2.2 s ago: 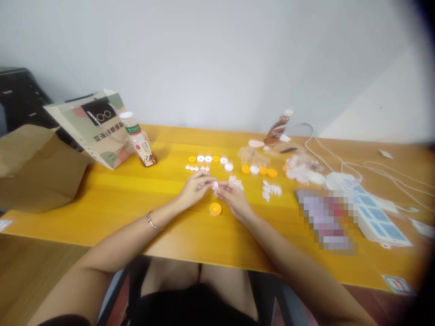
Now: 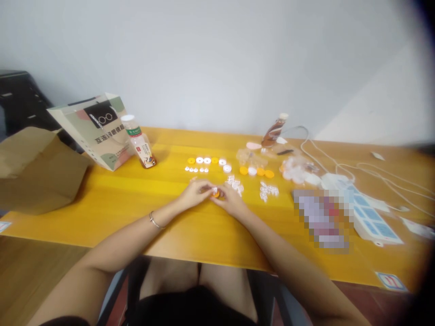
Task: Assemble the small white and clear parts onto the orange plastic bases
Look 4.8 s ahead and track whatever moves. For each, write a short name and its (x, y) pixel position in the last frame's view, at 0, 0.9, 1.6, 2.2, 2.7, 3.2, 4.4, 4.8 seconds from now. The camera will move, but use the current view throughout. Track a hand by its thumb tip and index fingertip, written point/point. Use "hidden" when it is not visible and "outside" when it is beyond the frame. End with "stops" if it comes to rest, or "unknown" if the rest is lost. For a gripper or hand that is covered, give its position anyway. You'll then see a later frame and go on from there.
clear plastic dome: hidden hidden hidden (211, 180) (215, 189) (213, 188) stops
left hand: (214, 191)/(216, 189) (217, 188)/(218, 183) (243, 163)/(245, 162) (212, 178)/(213, 170) (214, 195)/(220, 186) (213, 192)/(216, 184) (214, 188)/(210, 181) (211, 188)/(211, 179)
right hand: (212, 198)/(211, 192) (213, 199)/(213, 193) (213, 200)/(213, 194) (212, 199)/(213, 193) (213, 198)/(212, 192) (211, 198)/(213, 193) (215, 195)/(216, 183) (214, 194)/(214, 184)

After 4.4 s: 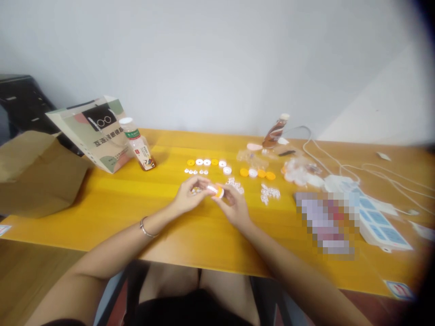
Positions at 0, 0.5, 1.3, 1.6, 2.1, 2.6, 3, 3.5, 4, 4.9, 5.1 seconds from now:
orange round base with white underside: (220, 193) (219, 193) (216, 195) (214, 197) (215, 197) (213, 198) (215, 196) (217, 195) (214, 201) (219, 194) (221, 194)
left hand: (213, 192)/(209, 184) (210, 192)/(210, 182) (209, 192)/(214, 183) (210, 193)/(216, 179) (214, 192)/(215, 182) (211, 191)/(217, 179) (208, 189)/(207, 182) (213, 194)/(212, 185) (211, 191)/(213, 187) (213, 195)/(216, 180) (214, 195)/(214, 184)
right hand: (214, 198)/(215, 186) (213, 198)/(213, 187) (216, 196)/(210, 192) (217, 196)/(209, 195) (214, 198)/(210, 191) (218, 196)/(210, 194) (213, 199)/(211, 188) (215, 199)/(213, 186) (221, 195)/(212, 197) (215, 197)/(216, 185) (216, 201)/(216, 186)

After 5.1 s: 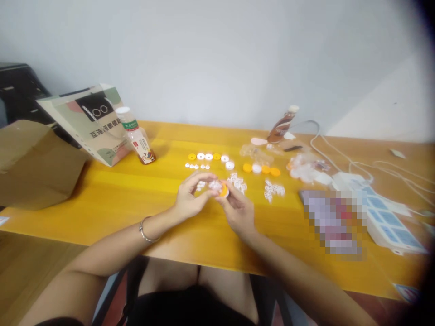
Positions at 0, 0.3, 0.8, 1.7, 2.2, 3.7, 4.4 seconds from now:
orange round base with white underside: (224, 190) (223, 191) (214, 202) (217, 196) (215, 195) (223, 190) (225, 190)
left hand: (215, 191)/(216, 179) (216, 193)/(217, 181) (210, 192)/(221, 185) (215, 188)/(202, 196) (211, 192)/(226, 185) (219, 187)/(222, 178) (224, 194)/(223, 188)
right hand: (218, 197)/(218, 182) (219, 197)/(218, 183) (222, 196)/(211, 194) (216, 202)/(213, 189) (222, 193)/(215, 188) (223, 191)/(222, 182) (231, 187)/(232, 186)

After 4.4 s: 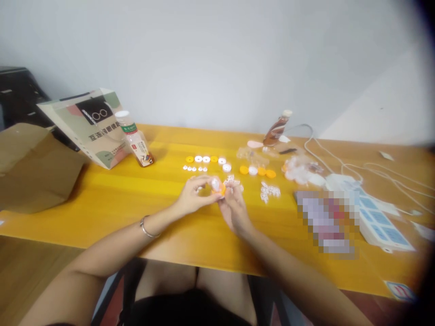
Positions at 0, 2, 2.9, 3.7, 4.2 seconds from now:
orange round base with white underside: (222, 190) hidden (278, 162) stops
small white disc: (185, 168) (185, 168) (185, 168) (216, 203) (213, 206)
left hand: (221, 195)/(220, 189) (212, 257)/(225, 230) (183, 166)/(185, 162) (214, 201)/(216, 201) (214, 208)/(218, 204)
right hand: (227, 188)/(228, 187) (272, 159)/(272, 152) (232, 223)/(220, 215) stops

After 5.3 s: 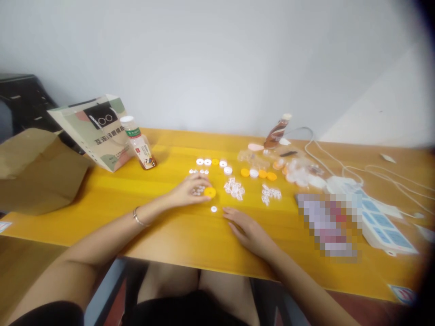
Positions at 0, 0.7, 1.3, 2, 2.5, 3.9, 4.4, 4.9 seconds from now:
flat orange disc with centre hole: (210, 192) (215, 209) stops
left hand: (207, 195)/(210, 185) (213, 208)/(215, 207) (213, 208)/(215, 206) (191, 183)/(191, 185) (205, 198)/(205, 199) (207, 209)/(213, 207) (204, 211)/(214, 206) (204, 214)/(214, 207)
right hand: (233, 224)/(222, 217) (232, 224)/(222, 217) (220, 204)/(216, 199) (223, 205)/(220, 201) (213, 213)/(213, 200) (215, 212)/(214, 200) (216, 212)/(213, 204) (216, 212)/(212, 206)

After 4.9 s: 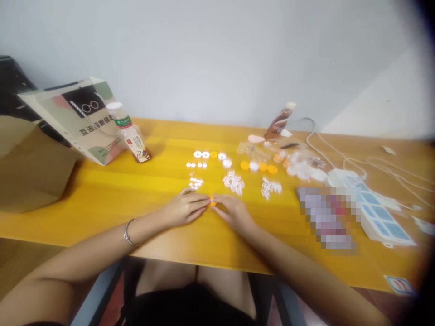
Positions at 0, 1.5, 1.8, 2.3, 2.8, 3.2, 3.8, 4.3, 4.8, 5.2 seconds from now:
flat orange disc with centre hole: (212, 203) (212, 195) (212, 188) (212, 187) (214, 190) (215, 191) (216, 193) (217, 190) (217, 190) (216, 193)
left hand: (203, 209)/(213, 202) (206, 193)/(210, 190) (191, 177)/(195, 176) (193, 179)/(194, 179) (204, 195)/(210, 195) (205, 197)/(213, 197) (206, 202)/(214, 201) (191, 187)/(196, 185) (192, 190)/(190, 188) (201, 189)/(200, 188)
right hand: (214, 207)/(210, 202) (212, 197)/(213, 194) (214, 191)/(216, 189) (215, 192)/(216, 188) (214, 197)/(216, 189) (216, 196)/(218, 190) (216, 197)/(219, 192) (217, 194)/(220, 189) stops

